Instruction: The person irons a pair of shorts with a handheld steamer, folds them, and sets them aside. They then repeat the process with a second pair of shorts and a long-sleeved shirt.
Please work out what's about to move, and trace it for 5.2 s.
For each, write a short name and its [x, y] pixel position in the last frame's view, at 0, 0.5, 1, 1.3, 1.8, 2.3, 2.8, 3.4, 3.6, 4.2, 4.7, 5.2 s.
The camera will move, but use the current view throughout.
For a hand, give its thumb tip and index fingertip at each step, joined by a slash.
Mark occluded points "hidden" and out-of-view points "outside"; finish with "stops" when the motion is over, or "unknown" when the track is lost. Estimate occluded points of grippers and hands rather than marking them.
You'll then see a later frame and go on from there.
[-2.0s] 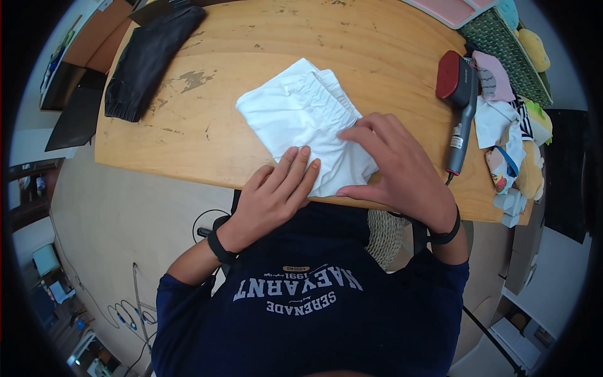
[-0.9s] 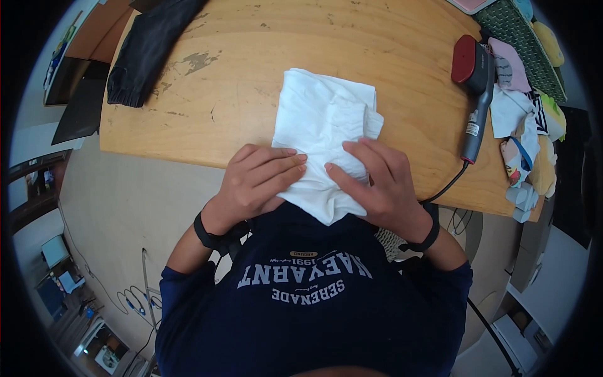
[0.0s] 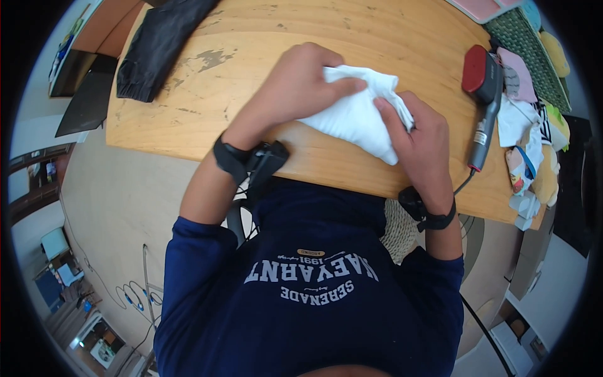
white shorts: [358, 111] [352, 114] [343, 123] [335, 99] outside [220, 33] [217, 18] [213, 25] stops
left hand: [356, 91]/[337, 86] [343, 119]/[330, 99] [321, 167]/[347, 142] [304, 128]/[324, 97] outside [182, 65]/[206, 35] [256, 37]/[257, 2] [220, 93]/[194, 53] [166, 166]/[130, 163] [246, 216]/[225, 197] [241, 207]/[229, 187] [242, 206]/[230, 186]
right hand: [378, 105]/[388, 109] [366, 136]/[378, 125] [366, 189]/[350, 155] [356, 166]/[355, 129] [352, 168]/[346, 144] [353, 166]/[349, 143] [353, 167]/[351, 146] [359, 172]/[356, 152] [360, 184]/[357, 165] [430, 201]/[435, 176] [438, 194]/[443, 169] [464, 185]/[477, 149]

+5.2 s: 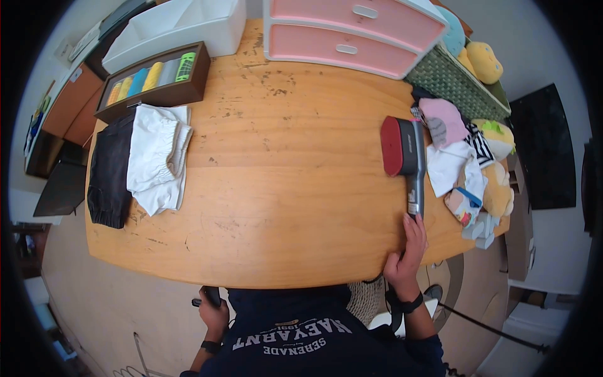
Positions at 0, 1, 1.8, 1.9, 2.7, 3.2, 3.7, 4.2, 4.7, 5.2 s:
gray and red handheld steamer: [414, 166] [412, 151] stops
left hand: [219, 302]/[205, 287] [219, 301]/[205, 286] [221, 302]/[205, 288] [221, 302]/[206, 288] [221, 300]/[206, 286] [221, 294]/[210, 286] [220, 296]/[207, 286] [224, 299]/[221, 296] [217, 281]/[210, 274] [215, 281]/[206, 276]
right hand: [400, 252]/[405, 220] [422, 227]/[416, 206] [417, 250]/[433, 221] [416, 248]/[439, 218] [417, 250]/[427, 224] [426, 264]/[444, 249] [383, 273]/[386, 262] [386, 254]/[388, 247] [382, 259]/[385, 251] [385, 265]/[386, 255]

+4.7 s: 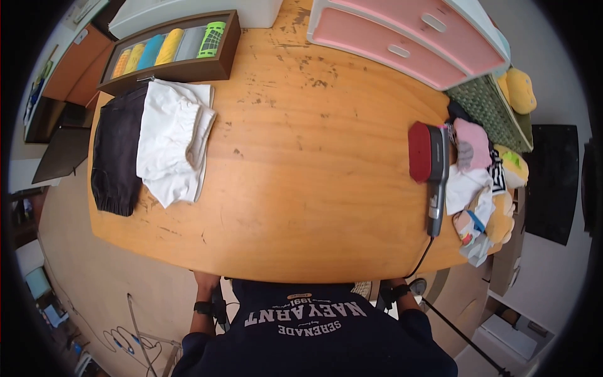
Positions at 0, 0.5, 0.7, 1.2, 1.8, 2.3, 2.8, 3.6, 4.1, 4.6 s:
long-sleeved burger-print shirt: [470, 191] [470, 191] [470, 191] [469, 188] [521, 178] [536, 217] [524, 258] outside [325, 201] [319, 187]
left hand: [222, 258]/[215, 250] [220, 259]/[212, 253] [219, 260]/[209, 251] [224, 263]/[212, 254] [219, 282]/[205, 277] [300, 287]/[269, 285] [410, 182]/[429, 155] unknown
right hand: [382, 254]/[385, 247] [385, 262]/[387, 252] [411, 283]/[416, 285] [483, 195]/[492, 189] [566, 199]/[563, 191] unknown

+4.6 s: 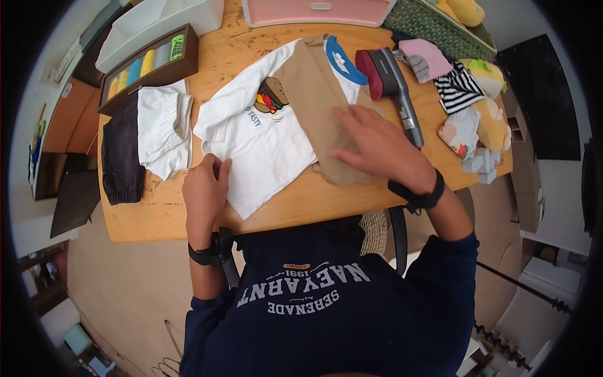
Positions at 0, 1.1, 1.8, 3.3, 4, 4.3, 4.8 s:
long-sleeved burger-print shirt: [283, 123] [287, 132] [273, 138] [270, 138] [268, 140] [271, 140] [277, 141]
left hand: [231, 162]/[218, 172] [230, 171]/[220, 174] [335, 155]/[322, 129] [91, 90]/[98, 78] [141, 114]/[143, 114] [201, 175]/[183, 184] [217, 193]/[207, 203]
right hand: [337, 149]/[338, 109] [357, 142]/[361, 99] [388, 120]/[376, 110] [407, 128]/[402, 114] [420, 111]/[417, 99] [360, 179]/[365, 153] [343, 211]/[348, 203]

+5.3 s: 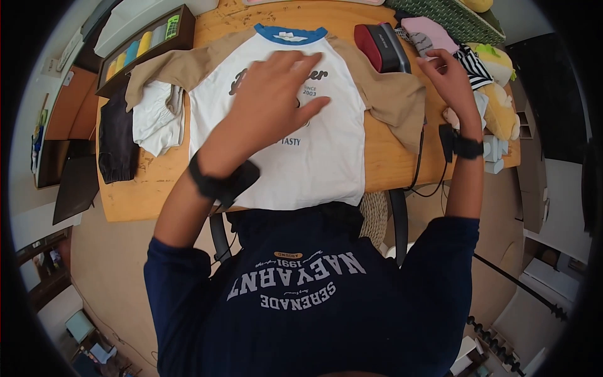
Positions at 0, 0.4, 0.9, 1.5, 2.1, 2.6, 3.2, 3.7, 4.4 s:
gray and red handheld steamer: [391, 55] [391, 54] [457, 66] [372, 126] [326, 110] [325, 117] [304, 106] [285, 108] [287, 109]
long-sleeved burger-print shirt: [283, 123] [283, 123] [283, 123] [295, 106] [288, 106] stops
left hand: [316, 100]/[314, 57] [362, 91]/[350, 46] unknown
right hand: [418, 64]/[427, 60] [394, 77]/[402, 63] [454, 80]/[460, 72] [376, 156]/[392, 111] [323, 143]/[348, 108] [328, 146]/[344, 104] [317, 132]/[331, 101] [291, 135]/[312, 99] [291, 138]/[319, 104]

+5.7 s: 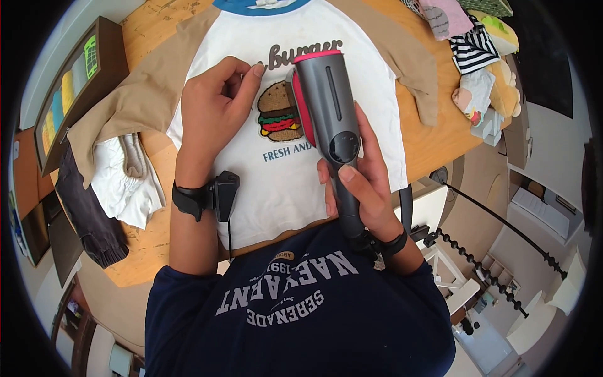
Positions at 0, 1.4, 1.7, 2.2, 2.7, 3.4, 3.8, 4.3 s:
gray and red handheld steamer: [335, 132] [405, 122] [422, 122] [403, 164] [340, 183] [351, 176] [371, 169] [383, 166]
right hand: [344, 167]/[351, 109] [410, 146]/[419, 109] [422, 143]/[440, 112] [409, 202]/[419, 145] [354, 216]/[348, 155] [362, 210]/[365, 151] [377, 199]/[385, 146] [388, 197]/[396, 147]

